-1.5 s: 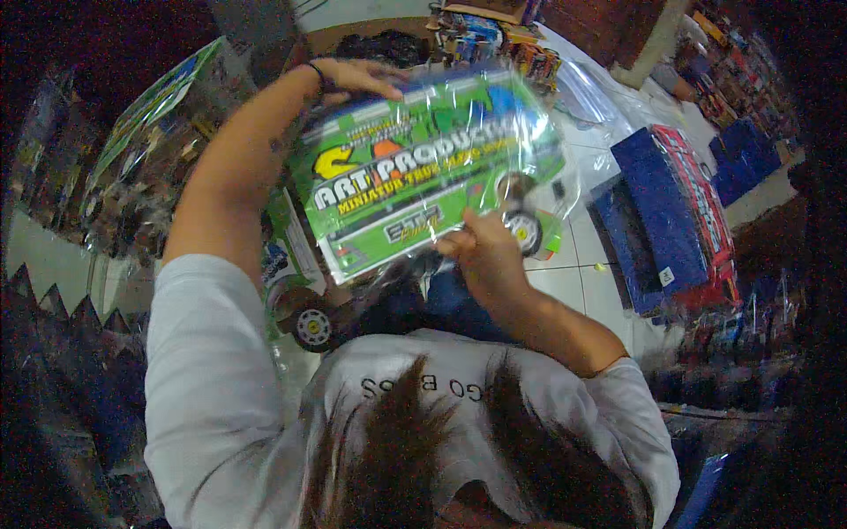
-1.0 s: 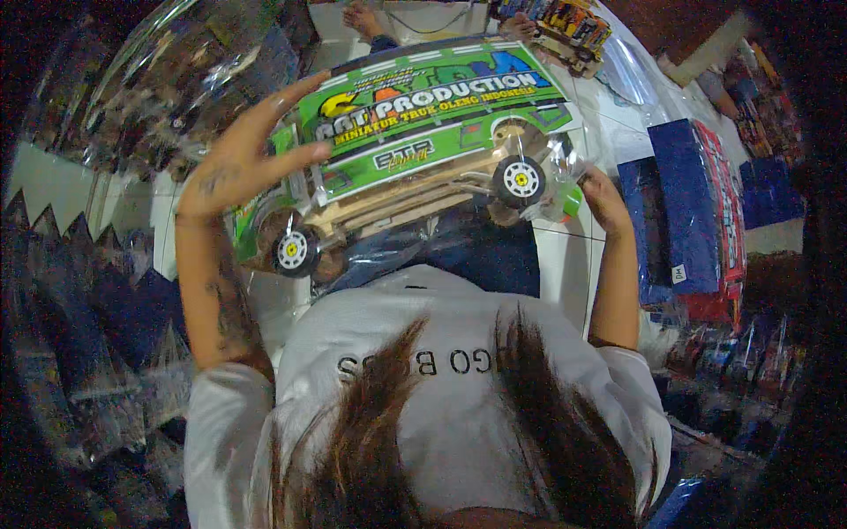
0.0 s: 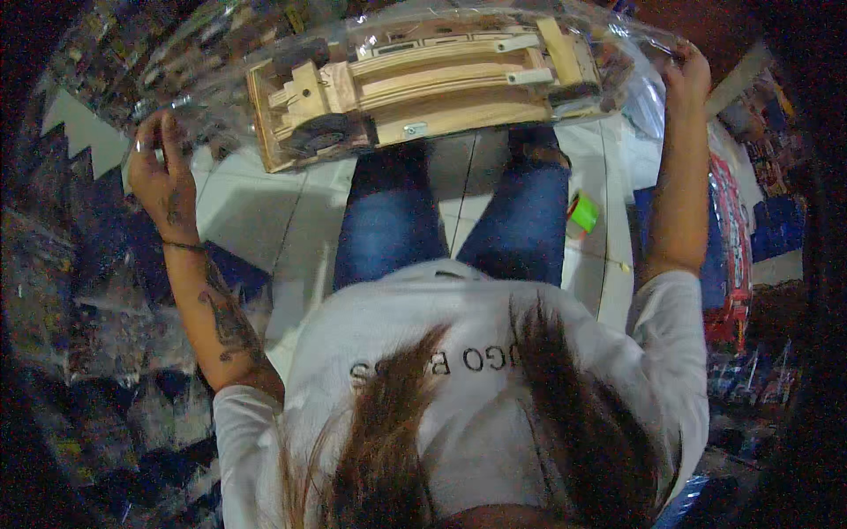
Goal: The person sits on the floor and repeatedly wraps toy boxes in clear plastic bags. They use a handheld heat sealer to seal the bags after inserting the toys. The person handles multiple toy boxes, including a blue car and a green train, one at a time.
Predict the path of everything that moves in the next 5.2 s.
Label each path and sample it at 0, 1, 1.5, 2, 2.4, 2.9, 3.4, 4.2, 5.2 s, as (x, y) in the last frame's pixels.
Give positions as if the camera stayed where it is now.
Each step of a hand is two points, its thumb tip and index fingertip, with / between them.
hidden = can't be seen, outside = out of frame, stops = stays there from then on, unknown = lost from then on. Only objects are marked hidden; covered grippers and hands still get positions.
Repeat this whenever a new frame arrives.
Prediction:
green toy truck in clear plastic bag: (423, 86) (467, 63) (441, 46) (443, 53) (479, 40) (474, 44) (482, 42) (481, 34) (530, 18)
left hand: (169, 130)/(172, 124) (424, 12)/(414, 15) (290, 16)/(316, 14) (261, 43)/(291, 40) (301, 44)/(329, 42) (339, 26)/(355, 1) (559, 93)/(505, 9) (478, 61)/outside (509, 37)/outside
right hand: (668, 47)/(668, 39) outside outside unknown

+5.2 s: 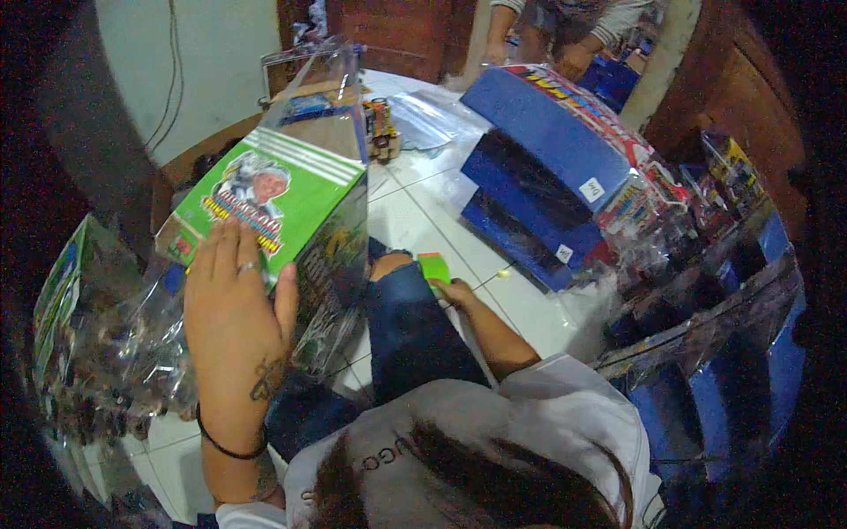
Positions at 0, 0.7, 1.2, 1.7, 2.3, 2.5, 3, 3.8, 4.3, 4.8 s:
green toy truck in clear plastic bag: (285, 225) (253, 253) (241, 267) (234, 289) (249, 268) (246, 253) (244, 235) (236, 277) (214, 291) (239, 260)
green and orange tape dispenser: (434, 271) (320, 59) (175, 148) (349, 236) (398, 296) (416, 337) (453, 291) (399, 316) hidden hidden
left hand: (282, 267)/(240, 230) (319, 257)/(267, 224) (321, 259)/(270, 231) (329, 271)/(277, 241) (311, 277)/(336, 220) (301, 304)/(306, 245) (134, 316)/(114, 251) (241, 439)/(218, 465) (234, 407)/(204, 423) (188, 57)/(160, 60)
right hand: (426, 284)/(456, 282) (376, 30)/outside (184, 123)/(195, 105) (406, 248)/(357, 149) (425, 350)/(395, 301) (433, 319)/(416, 303) (461, 289)/(472, 274) (338, 333)/(281, 245) (344, 336)/(354, 239) (359, 352)/(368, 288)

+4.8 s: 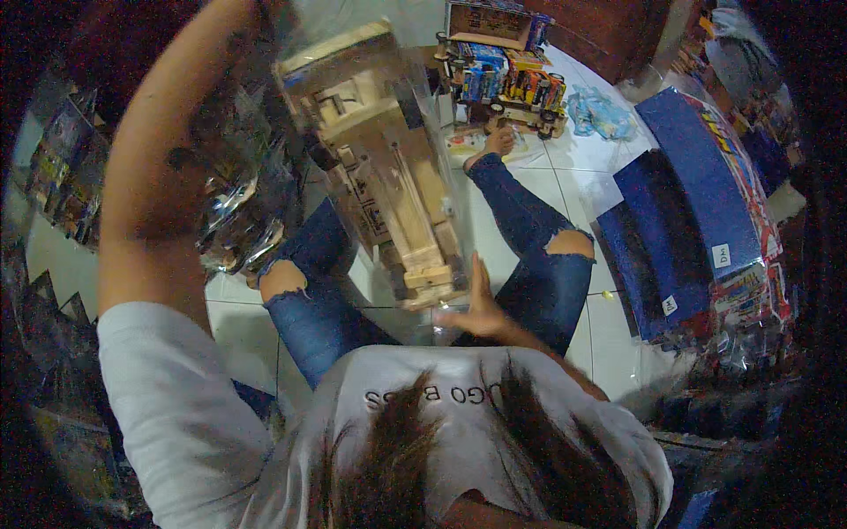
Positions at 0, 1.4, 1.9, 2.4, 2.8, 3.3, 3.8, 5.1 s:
green toy truck in clear plastic bag: (377, 165) (417, 220) (423, 228) (420, 233) (422, 230) (412, 234) (414, 226) (431, 216)
green and orange tape dispenser: hidden hidden hidden hidden hidden (465, 139) (433, 145) (573, 254)
left hand: outside (431, 219)/(408, 177) (432, 208)/(422, 203) (430, 205)/(421, 205) (426, 201)/(419, 202) (430, 210)/(430, 207) (440, 205)/(439, 205) (435, 178)/(427, 186)
right hand: (447, 301)/(484, 245) (468, 199)/(474, 186) (442, 194)/(453, 190) (479, 183)/(484, 168) (557, 284)/(558, 288) (489, 134)/(492, 103) (437, 126)/(456, 119) (526, 269)/(557, 246)

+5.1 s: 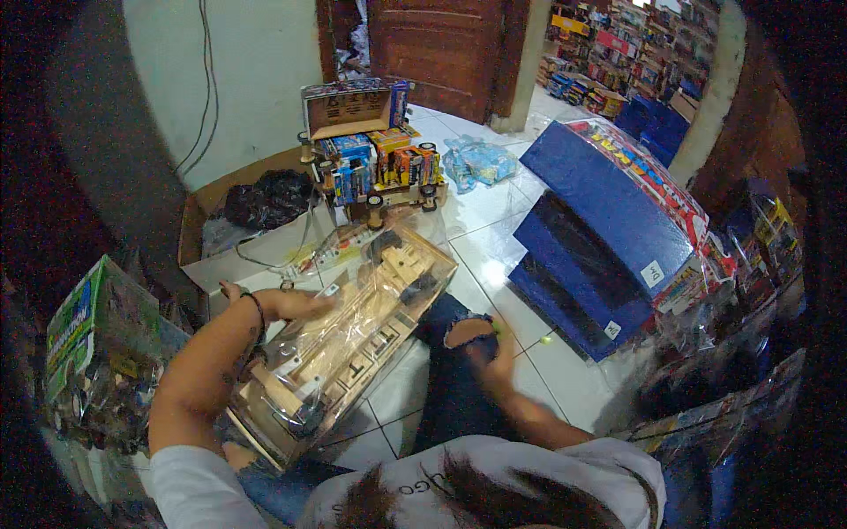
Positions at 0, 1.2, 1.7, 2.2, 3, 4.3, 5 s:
green toy truck in clear plastic bag: (344, 337) (348, 414) (358, 433) (358, 473) (366, 427) (364, 447) (369, 461)
green and orange tape dispenser: (498, 327) (491, 353) (491, 353) (491, 353) (491, 353) (516, 280) (265, 470)
left hand: (335, 300)/(330, 306) (208, 385)/(213, 338) (258, 314)/(256, 277) (372, 489)/(353, 443) (259, 288)/(251, 237) (373, 470)/(354, 430) (382, 473)/(358, 433)
right hand: (457, 356)/(479, 323) (248, 291)/(248, 210) (273, 291)/(275, 260) (392, 428)/(355, 421) (282, 251)/(281, 204) (525, 278)/(530, 268) (368, 463)/(281, 450)

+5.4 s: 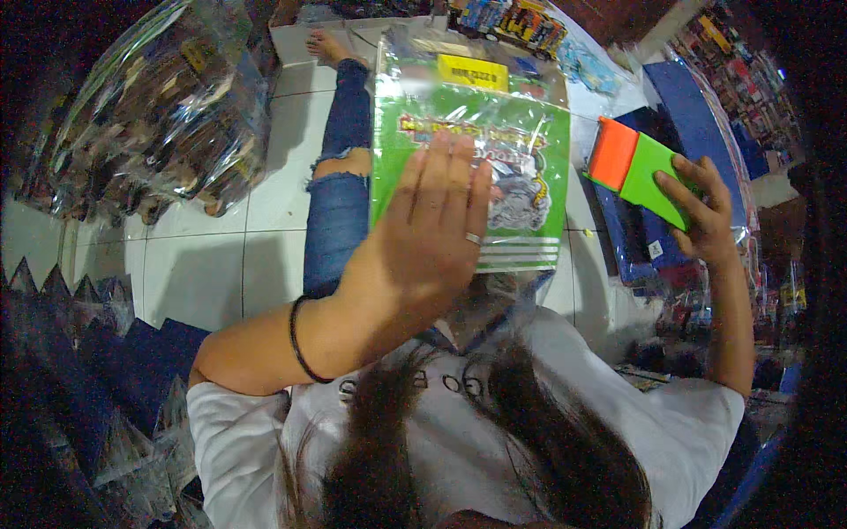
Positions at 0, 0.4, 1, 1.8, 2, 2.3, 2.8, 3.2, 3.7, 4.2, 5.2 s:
green toy truck in clear plastic bag: (472, 179) (498, 186) (436, 44) (498, 137) (514, 138) (511, 157) (500, 176) (489, 174) (499, 119) (486, 143) (483, 129)
green and orange tape dispenser: (642, 172) (596, 241) (568, 215) hidden hidden hidden hidden hidden (610, 160) (363, 63) (613, 151)
left hand: (459, 226)/(474, 163) (475, 209)/(538, 138) outside (436, 157)/(354, 41) (429, 166)/(331, 28) (457, 195)/outside (478, 342)/(536, 178) (494, 328)/(540, 176) (503, 269)/(554, 109) (513, 237)/(531, 106) (470, 258)/(522, 130)
right hand: (663, 207)/(645, 166) (595, 244)/(588, 228) (537, 134)/(548, 110) outside outside (584, 118)/(602, 7) (545, 276)/(568, 114) (577, 207)/(599, 165) (621, 162)/(622, 156) (472, 35)/outside (637, 206)/(617, 171)

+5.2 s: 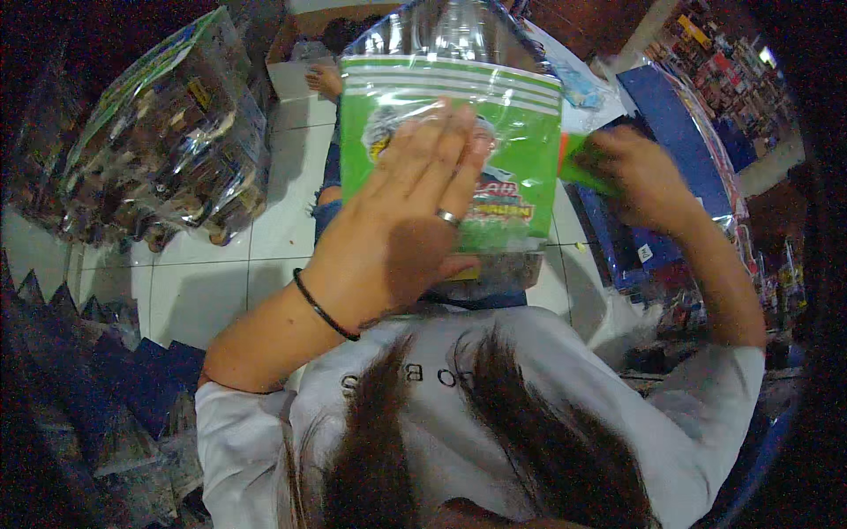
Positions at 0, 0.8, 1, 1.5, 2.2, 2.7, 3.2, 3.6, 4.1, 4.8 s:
green toy truck in clear plastic bag: (450, 152) (393, 206) (377, 198) (441, 77) (357, 167) (304, 204) (287, 203) stops
green and orange tape dispenser: (589, 161) (541, 210) (529, 222) stops
left hand: (450, 268)/(481, 148) (507, 152)/(530, 65) (375, 42)/(346, 14) (438, 62)/outside (409, 315)/(416, 236) (231, 202)/(227, 195) (211, 148)/(217, 149) (209, 146)/(221, 150) (218, 144)/(222, 143) (222, 141)/(236, 142)
right hand: (616, 211)/(592, 180) (536, 129)/(522, 109) (476, 110)/(444, 129) outside/(441, 10) (332, 94)/(316, 95) (257, 124)/(252, 103) (235, 131)/(229, 114) (226, 128)/(225, 111) (229, 128)/(242, 116) (242, 139)/(236, 120)

